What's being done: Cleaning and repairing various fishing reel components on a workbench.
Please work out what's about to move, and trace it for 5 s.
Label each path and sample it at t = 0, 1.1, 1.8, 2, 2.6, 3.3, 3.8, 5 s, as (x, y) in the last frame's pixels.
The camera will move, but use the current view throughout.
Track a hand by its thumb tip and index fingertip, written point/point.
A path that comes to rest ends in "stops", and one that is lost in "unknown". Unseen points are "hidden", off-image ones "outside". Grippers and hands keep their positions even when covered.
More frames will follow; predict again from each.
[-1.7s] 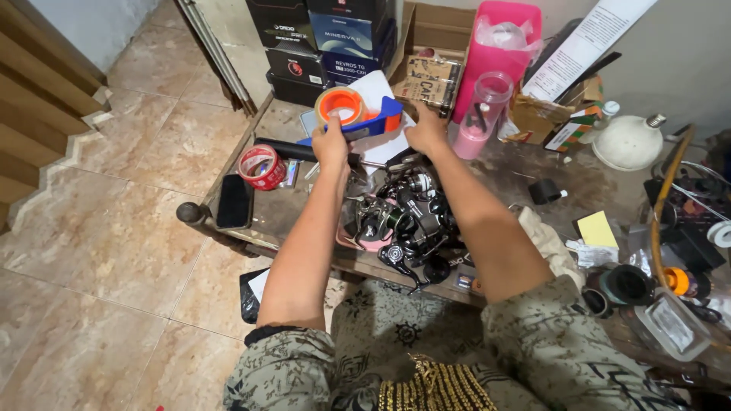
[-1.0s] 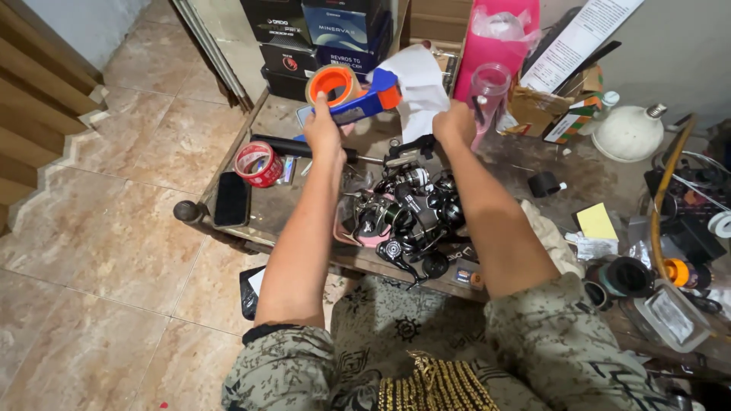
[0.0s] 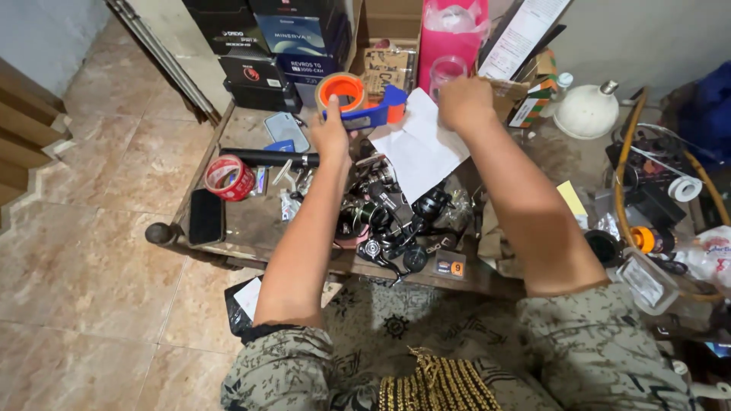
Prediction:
blue and orange tape dispenser: (355, 103) (392, 27) (435, 5) (446, 4) (487, 12) (419, 10) (409, 24) (410, 17)
white sheet of paper: (419, 145) (425, 124) stops
brown cardboard box: (386, 57) (386, 57) (389, 31) (382, 23) (397, 35) (393, 34) (405, 35) (395, 60)
left hand: (331, 95)/(334, 104) (424, 65)/(367, 39) (388, 40)/(368, 29) (430, 56)/(378, 22) (432, 52)/(395, 21) (406, 67)/(400, 52) (385, 66)/(368, 30) (356, 81)/(340, 60)
right hand: (451, 107)/(453, 103) (417, 47)/(420, 29) (426, 13)/outside (428, 17)/outside (464, 19)/(479, 7) (402, 15)/(413, 2) (386, 35)/(399, 10) (369, 50)/(372, 7)

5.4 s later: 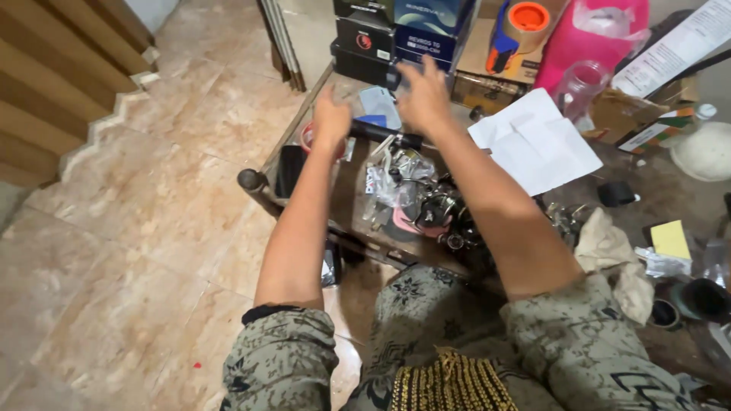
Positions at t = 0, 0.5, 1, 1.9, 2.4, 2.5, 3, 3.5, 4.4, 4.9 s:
white sheet of paper: (533, 143) (533, 143) (533, 143) (533, 143) (533, 143) (533, 143) (533, 143) (552, 177) (581, 133) (610, 155)
red tape roll: (313, 137) (320, 144) (330, 121) outside (565, 10) (563, 11) (568, 40) (574, 43) (585, 49) (585, 49)
left hand: (346, 100)/(332, 80) (308, 147)/(305, 139) (320, 118)/(312, 111) (533, 11)/outside (535, 29)/(537, 8) (531, 30)/(531, 9) (509, 75)/(501, 62) (522, 133)/(511, 119) (542, 146)/(522, 131) (564, 149)/(563, 151)
right hand: (400, 99)/(400, 64) (340, 157)/(327, 141) (345, 128)/(344, 121) (570, 11)/(577, 0) (562, 31)/(564, 10) (560, 31)/(564, 8) (560, 65)/(571, 37) (576, 131)/(576, 115) (622, 153)/(617, 140) (645, 161)/(639, 152)

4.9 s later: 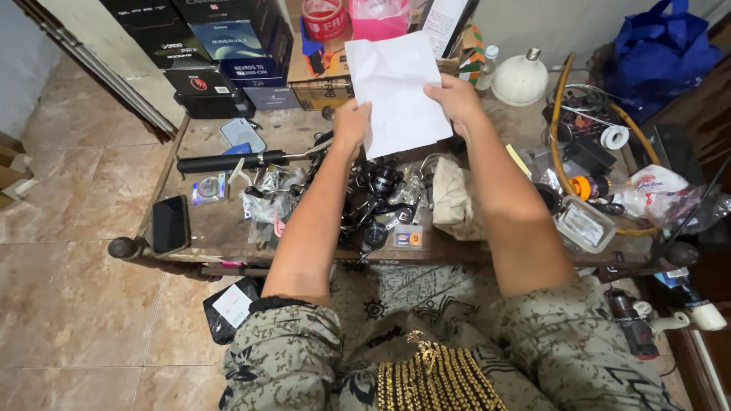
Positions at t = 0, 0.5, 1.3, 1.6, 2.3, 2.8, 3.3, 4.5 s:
white sheet of paper: (396, 94) (413, 121) (403, 90) (402, 94) (397, 115) (405, 127) (409, 104) outside
left hand: (370, 103)/(374, 105) (372, 105)/(383, 104) (385, 94)/(390, 93) (383, 92)/(390, 94) (383, 104)/(381, 97) (395, 101)/(398, 108) (392, 110)/(397, 106) outside
right hand: (425, 88)/(421, 82) (449, 88)/(434, 95) (420, 76)/(443, 43) (411, 93)/(406, 85) (423, 73)/(404, 69) (407, 105)/(403, 104) (422, 86)/(415, 78) outside

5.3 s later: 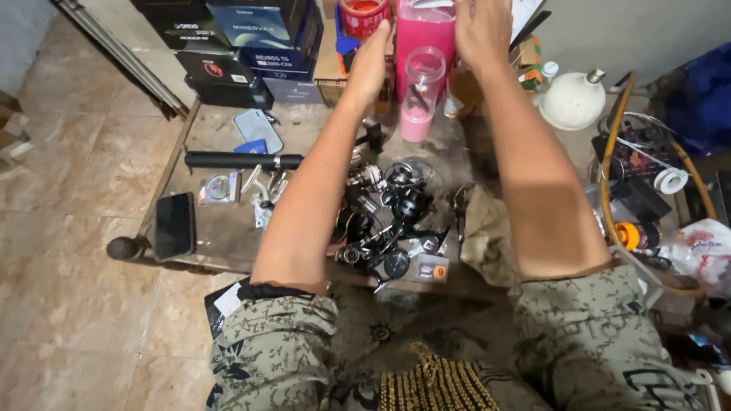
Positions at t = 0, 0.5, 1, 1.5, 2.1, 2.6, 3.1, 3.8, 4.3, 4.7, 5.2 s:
clear bottle with pink base: (420, 95) (412, 112) (408, 104) stops
beige cloth rag: (489, 237) (489, 237) (489, 237) (489, 237) (485, 257) (533, 233) (504, 181) (455, 149) (299, 106) (272, 128) (281, 125)
left hand: (382, 22)/(398, 26) (331, 115)/(339, 111) (337, 160)/(336, 150) (428, 168)/(428, 160) (463, 200)/(457, 189) (537, 191)/(542, 179) (482, 116)/(494, 107) (419, 110)/(420, 79) (268, 81)/(267, 59) (245, 129)/(243, 117) (253, 142)/(254, 128)
right hand: outside (422, 94)/(416, 79) (396, 173)/(388, 154) (484, 191)/(483, 173) (492, 235)/(493, 229) (555, 156)/(552, 157) (523, 143)/(512, 158) (460, 115)/(450, 89) unknown

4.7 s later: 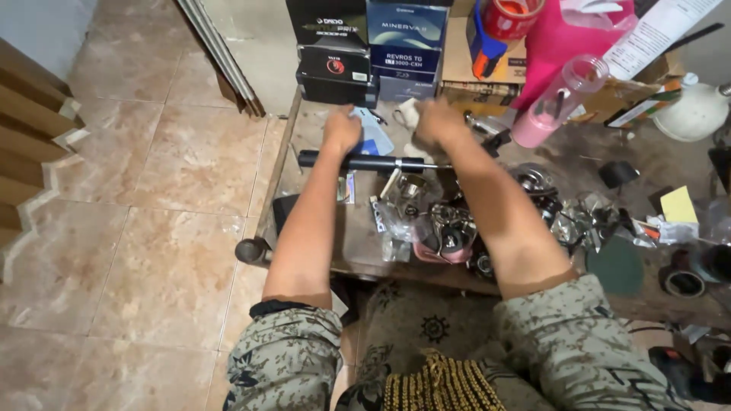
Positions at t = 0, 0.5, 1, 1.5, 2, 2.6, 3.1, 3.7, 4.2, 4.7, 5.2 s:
beige cloth rag: (413, 119) (406, 114) (397, 121) (394, 111) (392, 113) (397, 117) (397, 117) (385, 117) (382, 111) (351, 127) (326, 115)
light blue phone case: (372, 130) (370, 131) (368, 122) (365, 122) (360, 109) (393, 78) (445, 40) stops
left hand: (357, 117)/(352, 105) (356, 131)/(354, 117) (352, 114)/(348, 104) (338, 114)/(337, 113) (336, 90)/(337, 84) (370, 63)/(362, 48) (384, 84)/(382, 75) (345, 105)/(346, 99) (333, 122)/(334, 117) (314, 121)/(317, 115) (285, 121)/(285, 117)
right hand: (420, 130)/(416, 107) (422, 138)/(408, 114) (407, 137)/(401, 129) (399, 139)/(394, 123) (388, 118)/(389, 105) (415, 90)/(416, 86) (454, 49)/(462, 47) (404, 124)/(397, 110) (383, 122)/(387, 113) (371, 117)/(358, 107) (350, 107)/(330, 97)

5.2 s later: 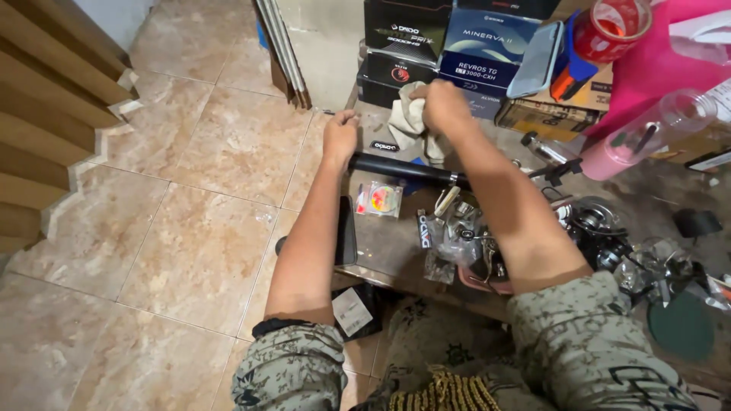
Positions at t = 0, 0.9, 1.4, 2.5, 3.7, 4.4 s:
beige cloth rag: (413, 120) (425, 125) (437, 120) (450, 133) (442, 129) (371, 88)
left hand: (357, 117)/(356, 113) (352, 132)/(341, 130) (357, 131)/(341, 126) (370, 137)/(352, 134) (336, 115)/(347, 121) (340, 93)/(360, 101)
right hand: (430, 112)/(409, 98) (429, 144)/(427, 140) (425, 141)/(424, 139) (438, 151)/(436, 148) (417, 127)/(423, 126) (410, 94)/(384, 87)

